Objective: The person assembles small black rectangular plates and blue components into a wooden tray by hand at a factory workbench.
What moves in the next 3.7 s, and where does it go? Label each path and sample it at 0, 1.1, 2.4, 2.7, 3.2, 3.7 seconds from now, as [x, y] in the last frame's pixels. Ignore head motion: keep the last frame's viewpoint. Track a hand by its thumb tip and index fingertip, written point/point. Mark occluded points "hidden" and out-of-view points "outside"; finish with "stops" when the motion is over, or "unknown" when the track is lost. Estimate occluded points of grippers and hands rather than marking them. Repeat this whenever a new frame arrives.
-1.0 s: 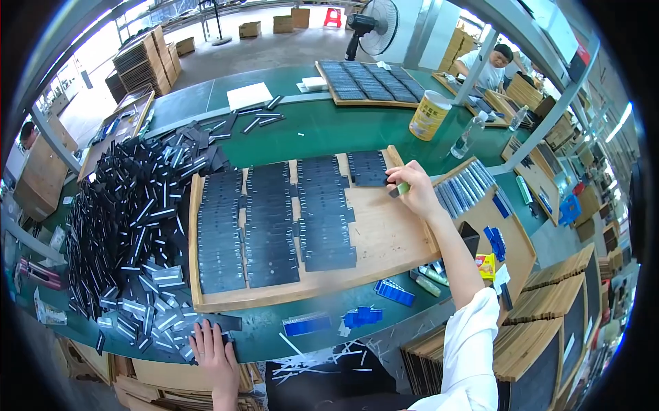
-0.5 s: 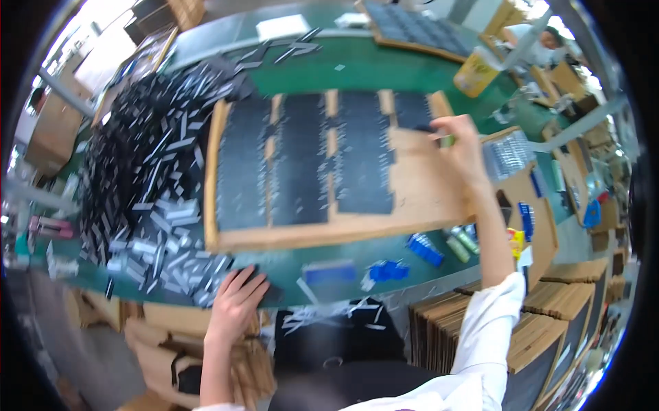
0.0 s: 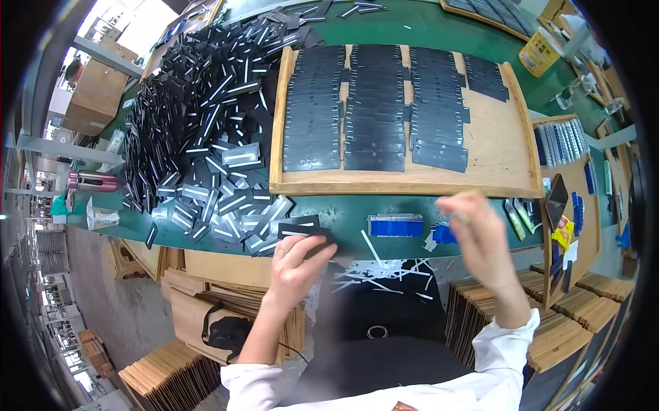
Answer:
black rectangular plate: [313, 245] [341, 254] [368, 264] stops
blue component strip: [396, 228] [396, 228] [372, 264] stops
green-handled tweezers: hidden [401, 267] [410, 280] [410, 280] [406, 276] [407, 270]
left hand: [322, 263]/[332, 248] [340, 266]/[330, 237] [365, 277]/[349, 241] [365, 276]/[349, 241] [360, 279]/[345, 240] [362, 282]/[347, 245]
right hand: [449, 223]/[443, 204] [394, 264]/[399, 252] [392, 274]/[393, 253] [393, 273]/[394, 252] [382, 273]/[391, 247] [378, 274]/[390, 229]

